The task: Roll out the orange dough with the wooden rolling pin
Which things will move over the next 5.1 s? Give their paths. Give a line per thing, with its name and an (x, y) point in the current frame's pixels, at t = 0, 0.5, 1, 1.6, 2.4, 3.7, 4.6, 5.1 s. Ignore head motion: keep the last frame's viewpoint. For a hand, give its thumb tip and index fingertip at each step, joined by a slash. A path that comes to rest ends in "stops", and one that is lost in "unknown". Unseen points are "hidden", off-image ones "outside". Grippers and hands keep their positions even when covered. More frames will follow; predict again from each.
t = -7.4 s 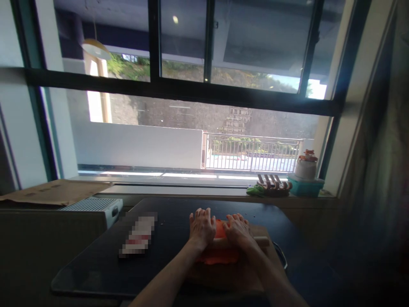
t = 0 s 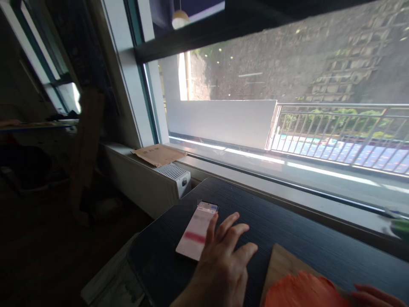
wooden rolling pin: hidden outside outside outside outside outside (346, 306) outside
orange dough sheet: (304, 294) outside outside outside outside outside (309, 304) outside
left hand: (237, 261)/(258, 251) (328, 300)/(321, 279) (311, 255)/(299, 237) (314, 259)/(296, 232) (316, 270)/(297, 240) (307, 247)/(291, 223) (304, 246)/(288, 221) (306, 264)/(290, 235)

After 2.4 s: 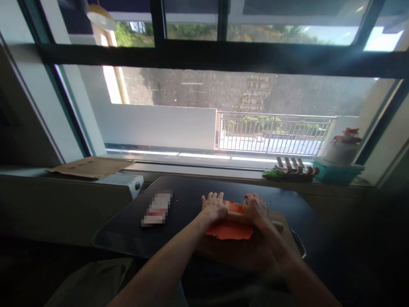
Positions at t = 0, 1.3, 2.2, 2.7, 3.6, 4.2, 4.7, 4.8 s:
left hand: (227, 202)/(222, 195) (225, 195)/(220, 188) (224, 195)/(218, 188) (223, 202)/(218, 194) (224, 201)/(219, 193) (223, 197)/(219, 190) stops

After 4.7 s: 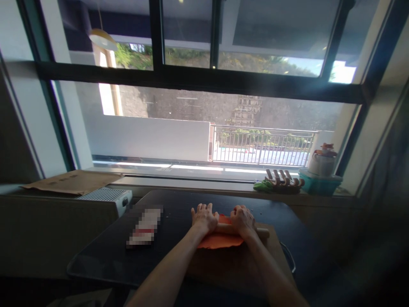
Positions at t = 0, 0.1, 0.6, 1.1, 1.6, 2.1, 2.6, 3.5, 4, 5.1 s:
wooden rolling pin: (234, 229) (234, 229) (233, 232) (233, 228) (233, 232) (233, 228) (232, 237) (237, 243) (238, 251) (234, 232)
orange dough sheet: (222, 234) (222, 235) (221, 236) (221, 234) (221, 237) (221, 233) (218, 243) (222, 239) (224, 241) (222, 236)
left hand: (216, 213)/(211, 206) (216, 211)/(211, 203) (217, 217)/(211, 209) (216, 211)/(211, 203) (217, 219)/(211, 209) (217, 211)/(211, 202) (213, 213)/(210, 201) (215, 214)/(207, 206) (218, 221)/(209, 211) (217, 203)/(217, 194)
right hand: (234, 212)/(234, 213) (234, 211)/(233, 210) (234, 215)/(234, 217) (234, 209)/(234, 210) (234, 215)/(234, 217) (233, 208)/(234, 209) (234, 223)/(237, 213) (237, 218)/(238, 211) (237, 227)/(238, 219) (233, 211)/(233, 208)

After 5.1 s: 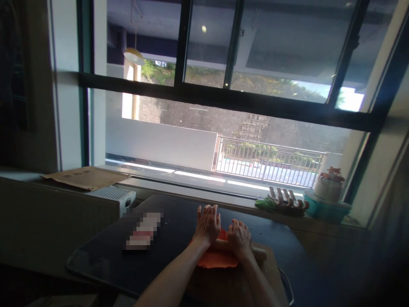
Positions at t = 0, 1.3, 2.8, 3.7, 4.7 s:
wooden rolling pin: (231, 247) (232, 243) (235, 238) (233, 240) (229, 237)
orange dough sheet: (219, 251) (220, 253) (217, 260) (214, 256) (215, 250)

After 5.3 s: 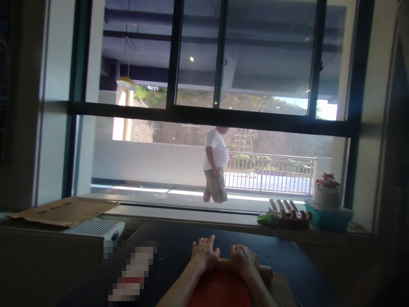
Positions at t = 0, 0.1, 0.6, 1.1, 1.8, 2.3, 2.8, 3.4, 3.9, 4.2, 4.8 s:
wooden rolling pin: (234, 266) (233, 264) (234, 269) (231, 264) (232, 263) (232, 270) (234, 266) (236, 276) (234, 268) stops
orange dough sheet: (221, 288) (221, 287) (221, 293) (218, 289) (219, 290) (219, 295) (225, 279) (225, 297) (224, 286) (224, 294) (222, 296)
left hand: (218, 249)/(213, 236) (217, 247)/(213, 235) (218, 252)/(213, 243) (217, 247)/(213, 236) (217, 248)/(213, 237) (217, 252)/(213, 243) (216, 238)/(214, 229) (219, 248)/(213, 240) (216, 235)/(211, 227) (217, 241)/(211, 232) (216, 236)/(211, 227)
right hand: (235, 246)/(234, 256) (235, 245)/(234, 254) (235, 254)/(233, 262) (234, 244)/(234, 254) (234, 245)/(233, 256) (235, 254)/(234, 258) (237, 253)/(233, 246) (237, 260)/(235, 262) (234, 249)/(234, 250) (235, 255)/(234, 257) (234, 249)/(234, 251)

